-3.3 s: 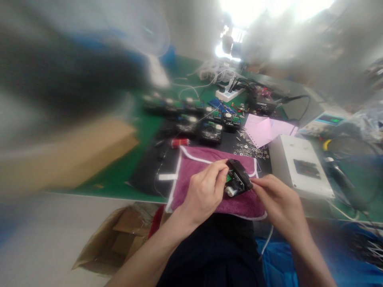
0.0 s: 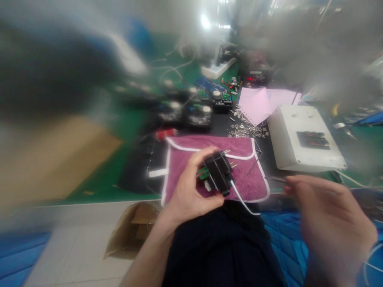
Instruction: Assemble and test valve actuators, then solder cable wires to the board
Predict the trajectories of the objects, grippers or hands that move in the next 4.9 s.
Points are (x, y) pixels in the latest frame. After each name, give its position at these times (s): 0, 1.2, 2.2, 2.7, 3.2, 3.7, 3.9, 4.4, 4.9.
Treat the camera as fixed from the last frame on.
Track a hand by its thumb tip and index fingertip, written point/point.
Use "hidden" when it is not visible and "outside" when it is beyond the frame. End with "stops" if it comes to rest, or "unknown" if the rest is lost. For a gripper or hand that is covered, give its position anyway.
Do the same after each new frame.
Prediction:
flat metal wrench: hidden (262, 187) (257, 172) (260, 204) (265, 189) (256, 175) (264, 183) (258, 180) (261, 198)
left hand: (218, 193)/(212, 151) (223, 197)/(216, 158) (220, 198)/(215, 160) (225, 199)/(215, 160) (224, 199)/(216, 160) (221, 199)/(215, 159) (221, 198)/(215, 159) (219, 197)/(214, 157) (221, 198)/(213, 156)

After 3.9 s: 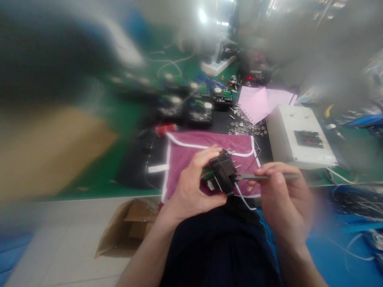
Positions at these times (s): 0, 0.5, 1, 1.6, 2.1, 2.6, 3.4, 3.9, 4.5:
flat metal wrench: (266, 177) (260, 174) (265, 191) (264, 184) (264, 182) (270, 175) (262, 193) (262, 183) (266, 182)
right hand: (271, 175)/(267, 174) (264, 173)/(262, 174) (259, 192)/(259, 189) (258, 187)/(259, 180) (257, 184)/(258, 176) (267, 177)/(266, 170) (250, 196)/(253, 187) (255, 187)/(258, 178) (263, 182)/(265, 176)

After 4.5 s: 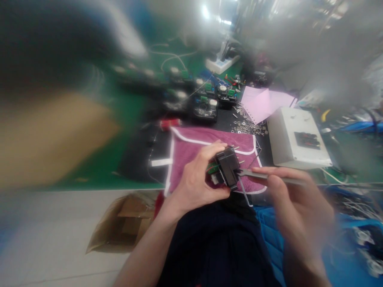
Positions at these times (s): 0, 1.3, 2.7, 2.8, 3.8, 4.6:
flat metal wrench: (271, 177) (265, 176) (266, 171) (266, 171) (273, 175) (267, 195)
right hand: (268, 177)/(269, 172) (270, 174)/(265, 170) (270, 169)/(266, 165) (270, 170)/(266, 165) (276, 181)/(276, 171) (260, 202)/(258, 192)

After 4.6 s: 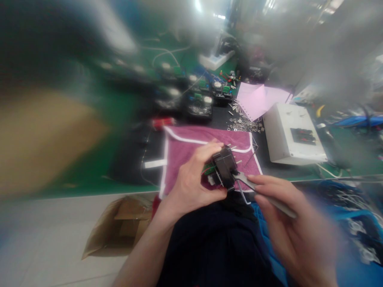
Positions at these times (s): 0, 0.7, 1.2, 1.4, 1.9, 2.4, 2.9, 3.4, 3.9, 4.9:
flat metal wrench: (264, 195) (267, 187) (261, 194) (264, 190) (262, 187) (262, 191) (265, 170) (285, 171) (267, 190) (267, 183)
right hand: (258, 201)/(256, 192) (255, 190)/(254, 186) (250, 199)/(246, 190) (252, 193)/(249, 187) (251, 190)/(249, 185) (252, 193)/(250, 186) (264, 171)/(262, 165) (284, 172)/(286, 169) (256, 197)/(261, 188) (262, 188)/(259, 178)

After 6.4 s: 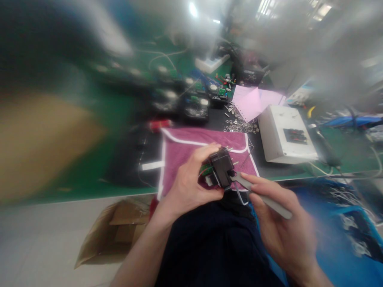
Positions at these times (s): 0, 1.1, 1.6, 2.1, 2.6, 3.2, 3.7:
flat metal wrench: (262, 195) (259, 186) (258, 165) (260, 179) (254, 188) (255, 187) (257, 180)
right hand: (249, 201)/(250, 189) (248, 188)/(247, 181) (258, 161)/(256, 162) (250, 185)/(252, 174) (242, 191)/(239, 184) (243, 188)/(241, 182) (244, 183)/(243, 175)

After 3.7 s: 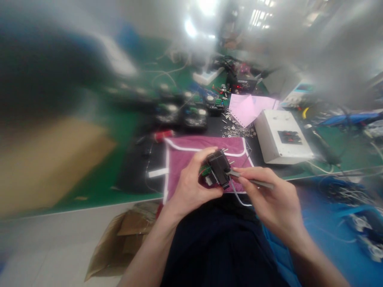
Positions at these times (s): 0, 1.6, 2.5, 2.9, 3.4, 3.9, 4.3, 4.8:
black valve actuator with white cable: (217, 169) (197, 167) (214, 159) (212, 160) stops
flat metal wrench: (251, 179) (254, 154) stops
left hand: (218, 186)/(215, 150) (202, 205)/(193, 136) (219, 192)/(205, 137) (210, 175)/(209, 137) (210, 184)/(212, 156) (214, 184)/(224, 179) (220, 189)/(225, 186) (156, 197)/(163, 186)
right hand: (241, 183)/(239, 175) (252, 171)/(253, 167) (240, 177)/(238, 174) (241, 176)/(240, 173) (237, 175)/(235, 171) (217, 178)/(220, 146) (215, 179)/(220, 147) (218, 183)/(223, 155)

